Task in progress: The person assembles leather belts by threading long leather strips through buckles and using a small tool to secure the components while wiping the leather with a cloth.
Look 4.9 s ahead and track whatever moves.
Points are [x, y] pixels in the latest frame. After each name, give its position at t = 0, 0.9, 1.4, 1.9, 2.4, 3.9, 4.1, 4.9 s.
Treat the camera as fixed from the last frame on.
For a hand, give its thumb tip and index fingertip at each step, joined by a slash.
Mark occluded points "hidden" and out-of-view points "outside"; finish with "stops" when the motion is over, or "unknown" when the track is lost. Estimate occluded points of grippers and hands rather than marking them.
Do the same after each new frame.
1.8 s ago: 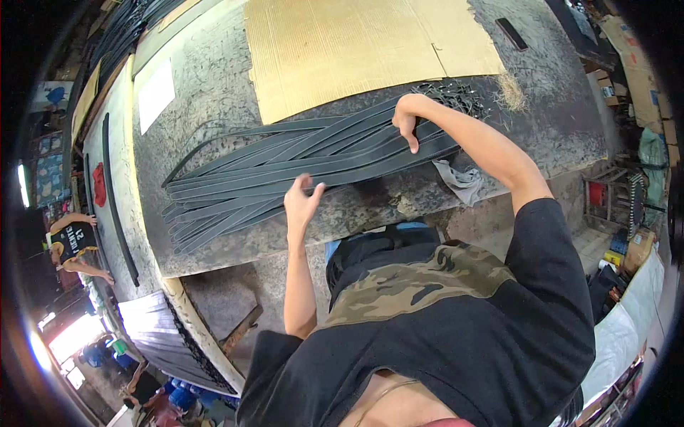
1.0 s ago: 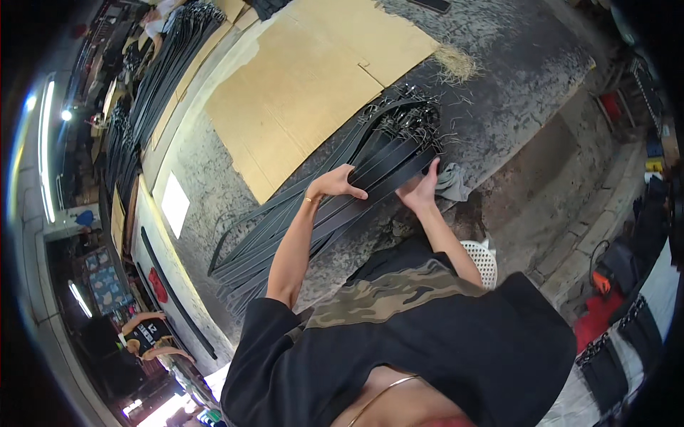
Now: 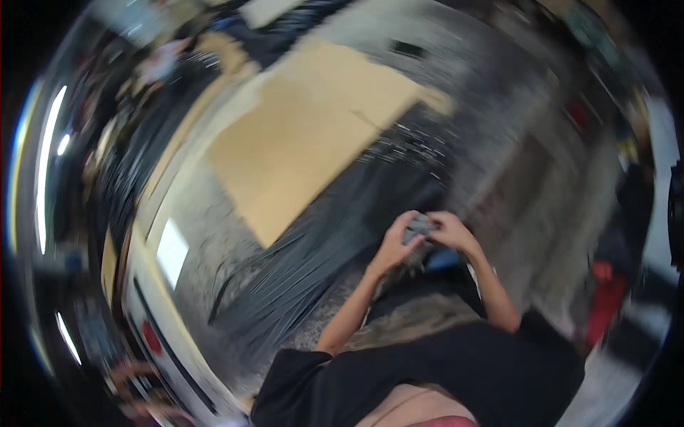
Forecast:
bundle of black leather belts: [331, 237] [331, 237] [331, 237] [331, 237] [331, 237] [331, 237] [331, 237] [343, 255]
grey cloth: [419, 227] [437, 235] [438, 225] [460, 217] [463, 210] [516, 200] [484, 221] [281, 316]
small green tool with glowing tip: hidden [507, 150] [550, 100] [564, 171] [540, 172] hidden hidden [441, 134]
left hand: [422, 238]/[416, 214] [444, 230]/[437, 223] [446, 221]/[439, 218] [468, 210]/[460, 205] [473, 206]/[464, 199] [534, 203]/[536, 201] [545, 217]/[543, 218] [280, 290]/[259, 281]
right hand: [430, 234]/[425, 227] [509, 153]/[508, 149] [549, 96]/[549, 94] [565, 168]/[566, 168] [541, 166]/[539, 167] [557, 208]/[558, 209] [553, 282]/[552, 284] [452, 128]/[450, 130]

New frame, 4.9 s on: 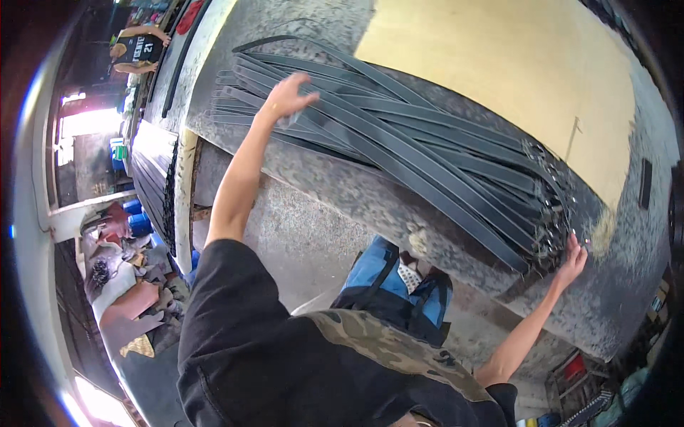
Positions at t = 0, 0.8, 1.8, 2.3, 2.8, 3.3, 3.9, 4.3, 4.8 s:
bundle of black leather belts: [401, 144] [408, 158] [458, 160] stops
grey cloth: [289, 115] [269, 72] hidden hidden hidden [452, 273] [489, 266] [496, 276] [543, 317]
small green tool with glowing tip: [572, 235] [557, 263] hidden hidden [547, 380] [576, 294] [574, 301] [571, 334] [570, 355]
black leather belt with metal buckle: [411, 181] [411, 181] [411, 181] [411, 181] [411, 181] [411, 181] [437, 205] [457, 216] [467, 213]
left hand: [317, 98]/[313, 69] [300, 70]/[299, 60] [421, 279]/[420, 272] [419, 278]/[417, 270] [420, 242]/[419, 232] [453, 298]/[457, 293] [503, 294]/[517, 289] [503, 294]/[505, 293] [529, 334]/[538, 336]
right hand: [579, 251]/[577, 246] [553, 259]/[552, 258] [427, 317]/[423, 311] [445, 341]/[445, 338] [550, 373]/[553, 372] [573, 299]/[576, 295] [570, 307]/[576, 303] [561, 334]/[564, 334] [563, 345]/[566, 346]

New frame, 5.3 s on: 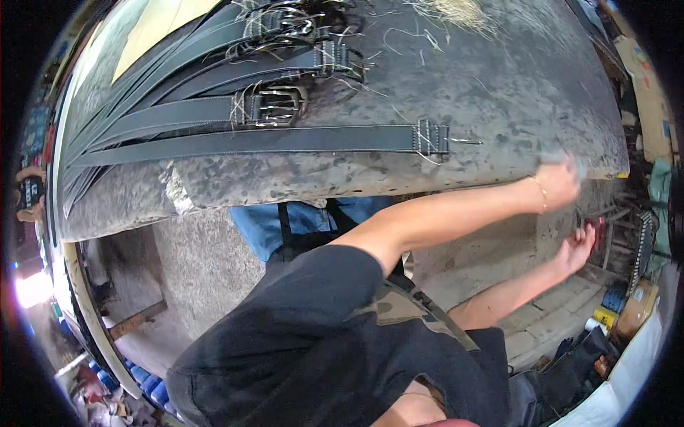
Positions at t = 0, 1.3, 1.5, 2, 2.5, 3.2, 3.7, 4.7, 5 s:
grey cloth: [566, 165] [342, 119] [384, 114] [380, 120] [380, 121] [379, 122] [368, 96] [358, 114] [360, 113]
small green tool with glowing tip: [598, 224] [582, 216] [571, 189] [493, 116] [469, 128] [465, 130] [493, 118] [465, 147] [479, 141]
black leather belt with metal buckle: [283, 140] [279, 147] [311, 135] [321, 137] [320, 139] [330, 134] [339, 118] [333, 125] [335, 124]
left hand: [556, 199]/[562, 187] [436, 158]/[429, 117] [476, 143]/[466, 100] [453, 134]/[456, 127] [445, 135]/[447, 128] [446, 137]/[449, 130] [442, 107]/[451, 83] [439, 154]/[442, 123] [439, 152]/[445, 123]
right hand: [588, 234]/[589, 231] [580, 221]/[578, 213] [568, 199]/[569, 193] [503, 125]/[504, 115] [476, 136]/[481, 131] [471, 138]/[477, 131] [498, 127]/[501, 118] [473, 154]/[480, 149] [484, 147]/[490, 144]

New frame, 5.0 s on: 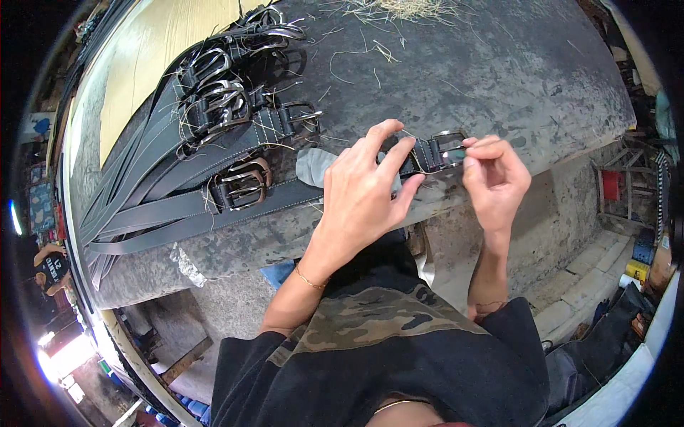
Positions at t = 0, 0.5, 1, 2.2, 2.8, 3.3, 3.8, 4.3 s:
grey cloth: [315, 168] [323, 168] [324, 170] [320, 169] [329, 170] [330, 170] [321, 170] [309, 146]
small green tool with glowing tip: [456, 154] [424, 136] [416, 154] [465, 127] [422, 172] [419, 174] [425, 166] [464, 121]
left hand: [412, 181]/[410, 149] [394, 193]/[413, 171] [394, 194]/[418, 172] [405, 184]/[420, 158] [401, 207]/[418, 189] [401, 208]/[420, 190] [390, 187]/[406, 167] [388, 145]/[411, 126]
right hand: [463, 158]/[469, 155] [444, 130]/[442, 121] [427, 142]/[422, 133] [472, 127]/[472, 116] [437, 165]/[433, 158] [431, 169]/[426, 163] [438, 157]/[436, 149] [474, 123]/[476, 112]

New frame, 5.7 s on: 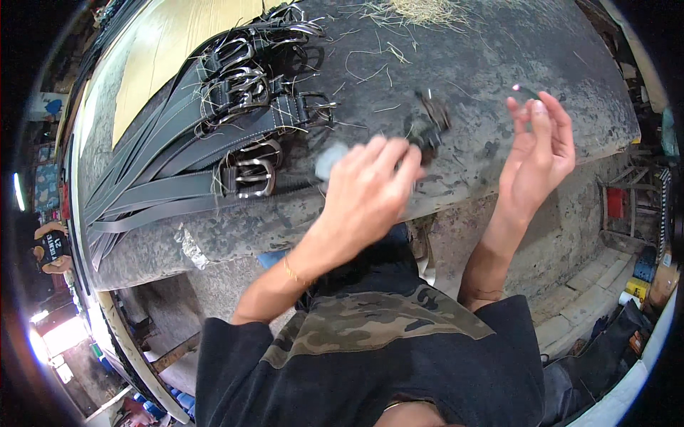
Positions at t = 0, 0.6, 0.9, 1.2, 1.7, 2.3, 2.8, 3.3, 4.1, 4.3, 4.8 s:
grey cloth: [331, 161] [350, 178] [375, 142] [369, 155] [362, 155] [357, 166] [354, 166] [336, 150] [348, 168] stops
small green tool with glowing tip: [527, 93] [515, 204] [532, 125] [520, 102] [468, 118] [461, 151] [460, 152] [482, 132] [441, 162] stops
black leather belt with metal buckle: [299, 181] [305, 203] [304, 203] [307, 202] [302, 201] [309, 207] [306, 207] [302, 203] [306, 210] stops
left hand: [414, 176]/[411, 162] [446, 178]/[447, 155] [443, 174]/[449, 163] [455, 177]/[431, 164] [440, 176]/[435, 167] [437, 186]/[436, 179] [434, 186]/[435, 179] [409, 155]/[419, 133] [412, 204]/[426, 183] stops
right hand: [534, 106]/[538, 92] [527, 216]/[530, 198] [543, 140]/[547, 127] [528, 110]/[530, 100] [479, 119]/[481, 109] [471, 150]/[472, 145] [470, 151]/[470, 146] [492, 134]/[493, 131] [449, 156]/[451, 151] stops

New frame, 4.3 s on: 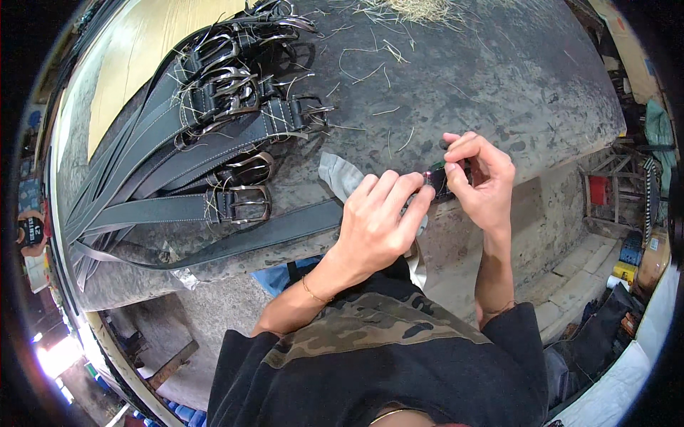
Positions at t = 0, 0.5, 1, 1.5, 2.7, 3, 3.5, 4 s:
grey cloth: [342, 176] [341, 177] [356, 198] [359, 197] [363, 190] [368, 191] [375, 196] [375, 197]
small green tool with glowing tip: [438, 169] [436, 169] [467, 147] [443, 186] [511, 149] [511, 149] [475, 165] [464, 193]
black leather belt with metal buckle: [299, 223] [298, 224] [301, 221] [302, 219] [305, 218] [309, 216] [313, 219] [317, 219]
left hand: [412, 212]/[425, 190] [415, 213]/[423, 189] [422, 230]/[437, 207] [426, 234]/[432, 222] [431, 230]/[447, 209] [436, 220]/[457, 195] [432, 234]/[443, 215] [429, 239]/[442, 223]
right hand: [446, 163]/[450, 160] [446, 164]/[448, 160] [476, 145]/[480, 143] [456, 179]/[458, 181] [520, 149]/[517, 146] [519, 149]/[517, 145] [486, 163]/[494, 162] [473, 189]/[479, 189]

